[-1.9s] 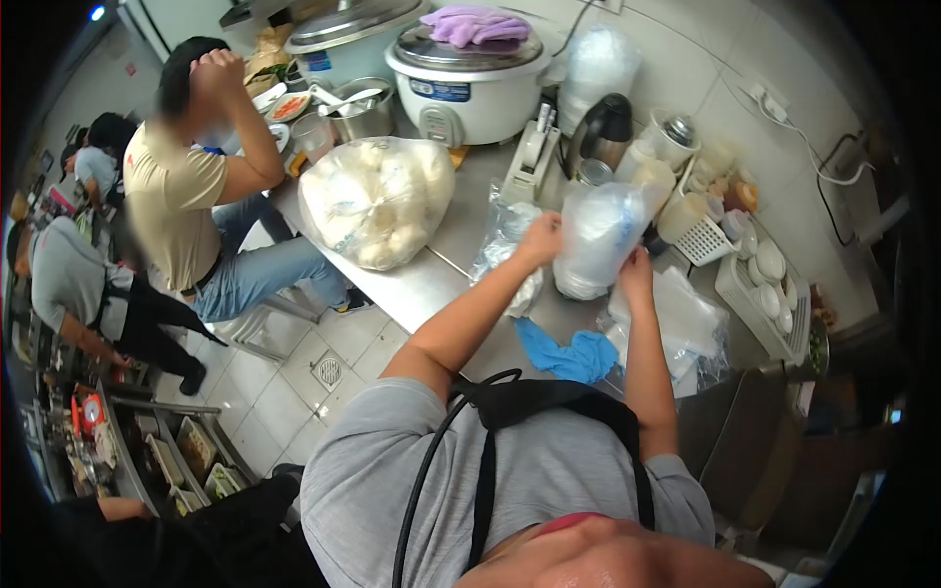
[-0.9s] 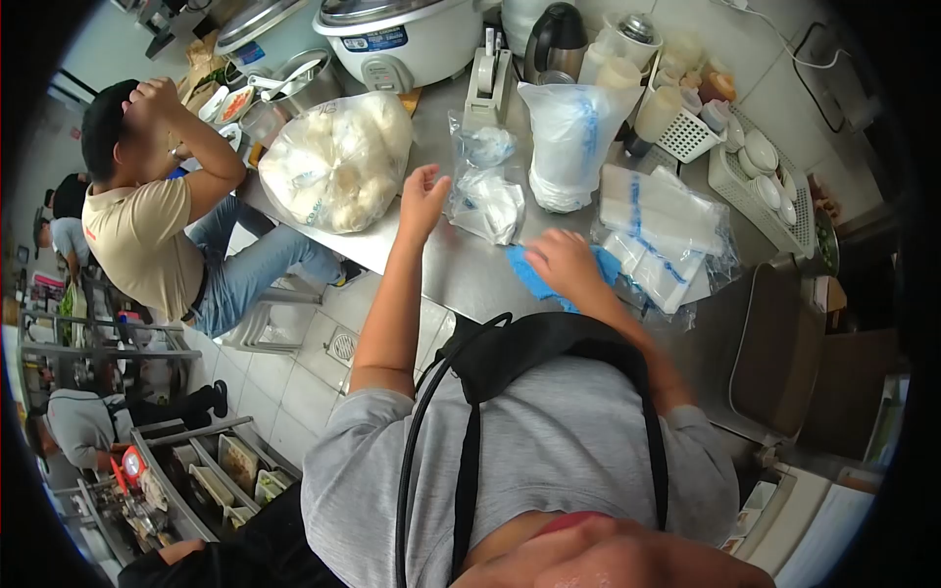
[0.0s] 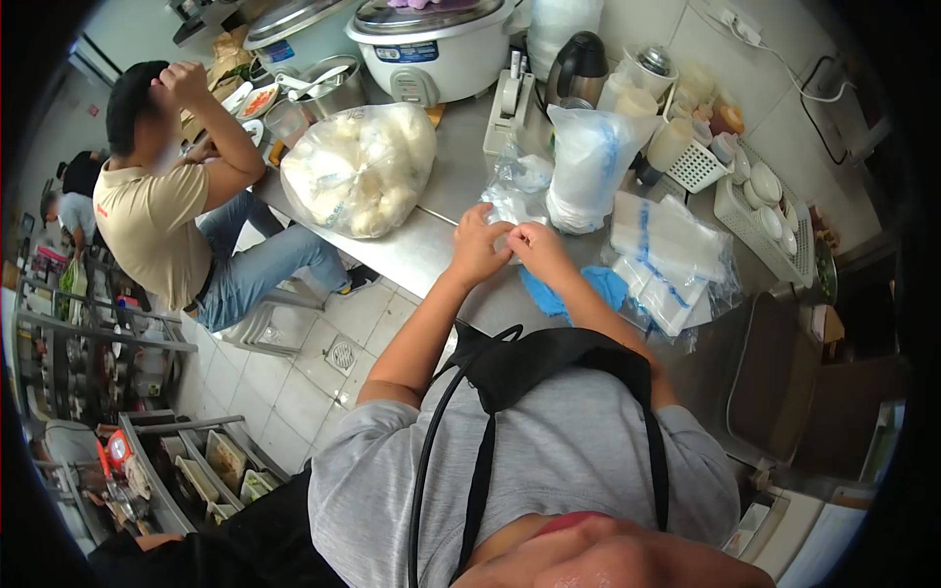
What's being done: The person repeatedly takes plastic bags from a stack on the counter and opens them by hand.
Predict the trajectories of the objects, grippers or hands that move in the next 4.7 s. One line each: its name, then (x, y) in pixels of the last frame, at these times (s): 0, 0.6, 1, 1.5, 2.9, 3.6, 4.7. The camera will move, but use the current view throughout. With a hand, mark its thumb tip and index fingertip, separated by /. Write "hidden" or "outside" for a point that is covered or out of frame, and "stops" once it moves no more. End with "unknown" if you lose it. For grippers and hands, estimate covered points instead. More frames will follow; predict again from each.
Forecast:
clear plastic bag with blue print: (507, 216) (512, 234) (537, 238) (528, 246) (545, 222) (575, 217) (558, 230)
clear packet of plastic bags: (518, 193) (522, 197) (514, 173) (522, 194) (517, 165) stops
left hand: (509, 248)/(511, 227) (500, 227)/(498, 222) (535, 255)/(531, 217) (526, 229)/(527, 222) (512, 223)/(516, 229) (534, 218)/(520, 169) (466, 184)/(521, 180)
right hand: (508, 242)/(513, 245) (515, 276)/(520, 272) (556, 239)/(558, 240) (523, 286)/(529, 284) (582, 238)/(582, 228) (592, 210)/(584, 207) (578, 220)/(560, 221)

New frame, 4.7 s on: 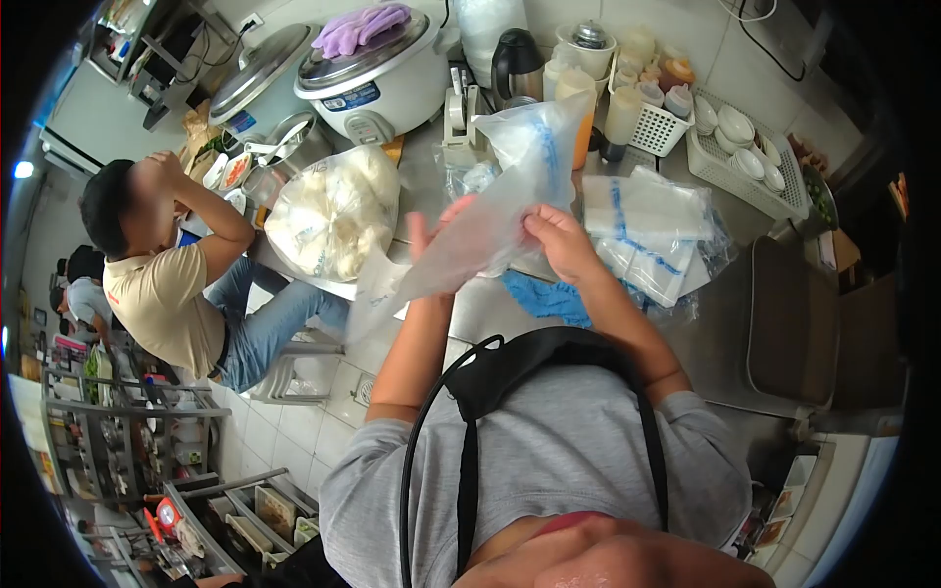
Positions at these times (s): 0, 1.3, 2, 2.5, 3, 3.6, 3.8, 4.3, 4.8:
clear plastic bag with blue print: (468, 240) (520, 69) (541, 132) (540, 135) (552, 161) (546, 162) (550, 162) (551, 163) (535, 170)
blue cloth: (550, 298) (550, 298) (550, 298) (550, 298) (550, 298) (550, 298) (550, 298) (550, 298) (562, 280)
left hand: (411, 213)/(464, 195) (499, 109)/(510, 105) (527, 176)/(531, 169) (541, 166)/(539, 169) (539, 185)/(541, 165) (546, 191)/(551, 167) (533, 184)/(532, 164) (552, 214)/(548, 186) (430, 192)/(427, 182)
right hand: (526, 218)/(510, 224) (561, 103)/(555, 110) (568, 169)/(568, 168) (563, 168)/(561, 169) (560, 191)/(554, 178) (556, 193)/(553, 185) (571, 180)/(572, 169) (541, 225)/(566, 172) (541, 299)/(540, 294)

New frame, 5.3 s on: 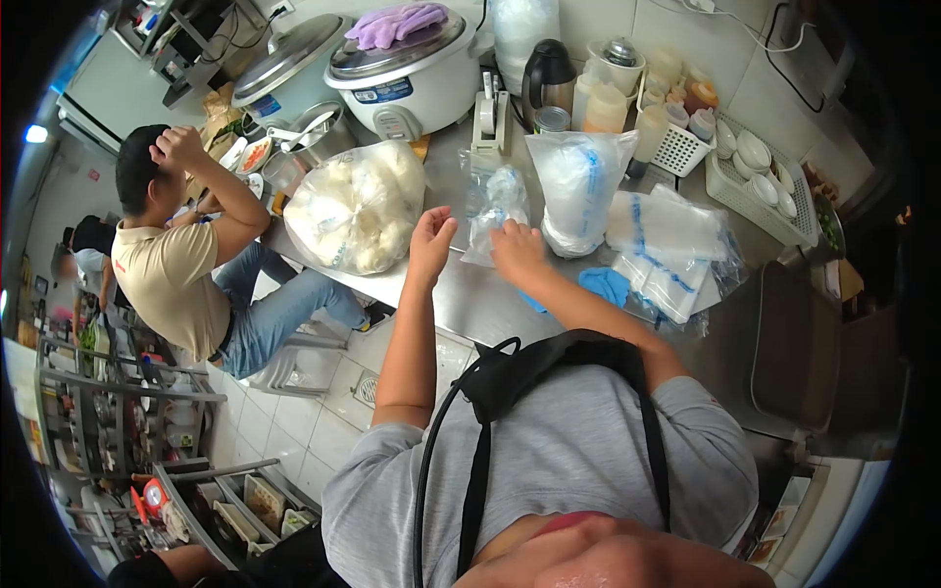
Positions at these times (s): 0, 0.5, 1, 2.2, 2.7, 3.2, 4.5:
clear packet of plastic bags: (494, 206) (502, 200) (472, 199) (466, 207) (475, 215) (475, 209) (437, 226)
clear plastic bag: hidden hidden hidden (500, 245) (514, 240) (543, 236) (511, 212)
left hand: (453, 219)/(449, 209) (483, 234)/(485, 236) (507, 227)/(510, 236) (509, 243)/(510, 234) (516, 240)/(513, 233) (506, 234)/(501, 222) (468, 213)/(483, 199)
right hand: (493, 251)/(497, 242) (496, 262)/(504, 257) (507, 230)/(512, 218) (508, 243)/(506, 241) (525, 258)/(525, 254) (601, 215)/(599, 210) (593, 224)/(581, 223)

